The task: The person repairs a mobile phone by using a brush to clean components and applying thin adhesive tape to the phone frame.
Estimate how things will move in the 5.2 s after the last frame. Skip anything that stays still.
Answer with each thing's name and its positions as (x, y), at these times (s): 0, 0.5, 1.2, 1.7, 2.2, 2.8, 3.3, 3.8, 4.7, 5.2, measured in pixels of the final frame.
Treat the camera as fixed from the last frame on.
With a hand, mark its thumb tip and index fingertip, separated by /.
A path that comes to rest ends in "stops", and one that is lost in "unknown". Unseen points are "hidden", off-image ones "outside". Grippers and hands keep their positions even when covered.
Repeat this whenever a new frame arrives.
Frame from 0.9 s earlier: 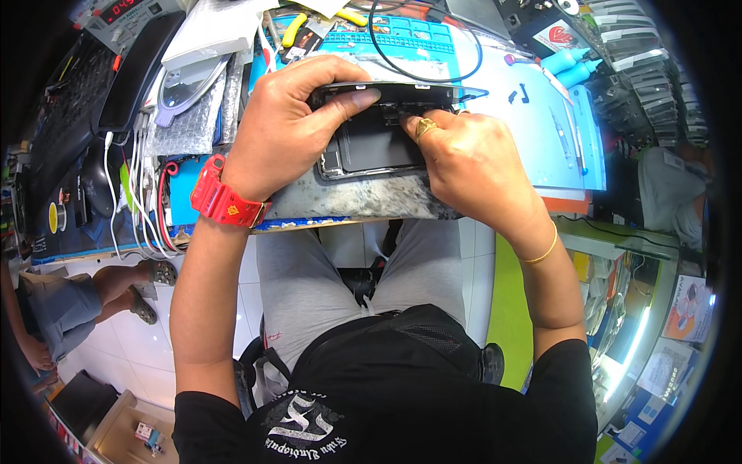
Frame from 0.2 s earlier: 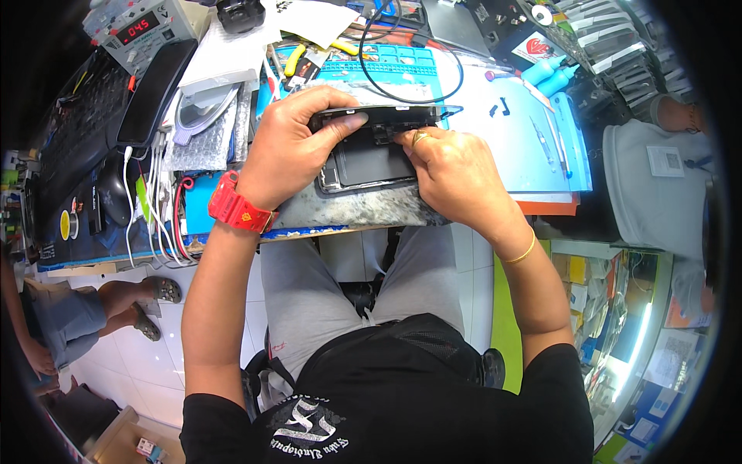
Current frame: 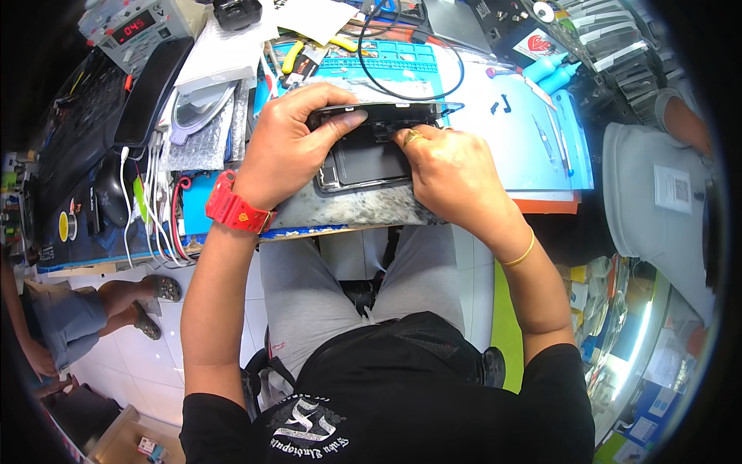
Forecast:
small black L-shaped bracket: (507, 103) (507, 103) (507, 103) (507, 103) (505, 103) (501, 163) (494, 161) (499, 183) (432, 127) (431, 128)
left hand: (356, 121)/(352, 108) (354, 120)/(352, 107) (352, 117)/(350, 102) (335, 114)/(339, 99) (326, 108)/(325, 96) (334, 111)/(334, 98) (333, 112)/(333, 99) (336, 112)/(336, 100) (348, 114)/(345, 106) (348, 116)/(345, 109)
right hand: (418, 155)/(405, 142) (416, 150)/(398, 140) (416, 159)/(402, 143) (526, 143)/(527, 133) (504, 112)/(504, 94) (500, 158)/(498, 147) (494, 180)/(496, 152) (495, 197)/(496, 174) (432, 147)/(430, 142) (431, 144)/(443, 159)

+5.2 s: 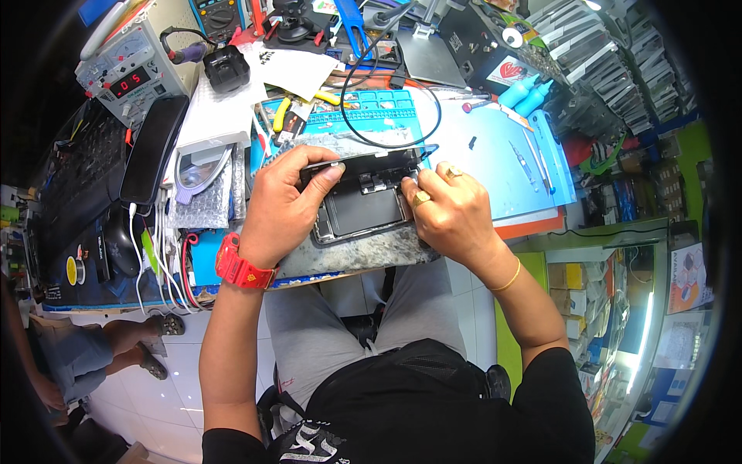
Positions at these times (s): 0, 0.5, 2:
right hand: (414, 189)/(426, 202) (423, 194)/(416, 184) (419, 195)/(410, 191)

